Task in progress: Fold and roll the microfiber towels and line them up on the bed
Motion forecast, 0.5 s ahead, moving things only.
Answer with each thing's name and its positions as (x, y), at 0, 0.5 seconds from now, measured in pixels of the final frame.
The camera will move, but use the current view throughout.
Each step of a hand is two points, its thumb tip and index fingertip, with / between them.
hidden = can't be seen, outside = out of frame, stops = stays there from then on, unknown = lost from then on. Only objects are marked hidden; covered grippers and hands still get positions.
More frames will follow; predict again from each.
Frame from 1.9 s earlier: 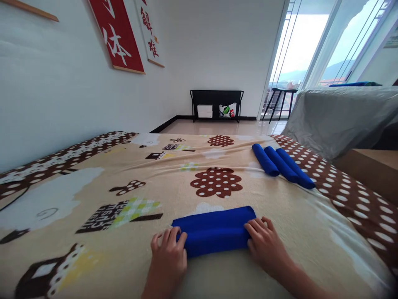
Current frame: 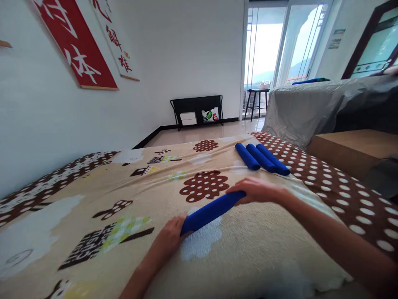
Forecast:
blue microfiber towel: (212, 211) (243, 229)
left hand: (188, 228)/(189, 217) (248, 259)/(246, 247)
right hand: (235, 203)/(226, 193) (242, 224)/(234, 218)

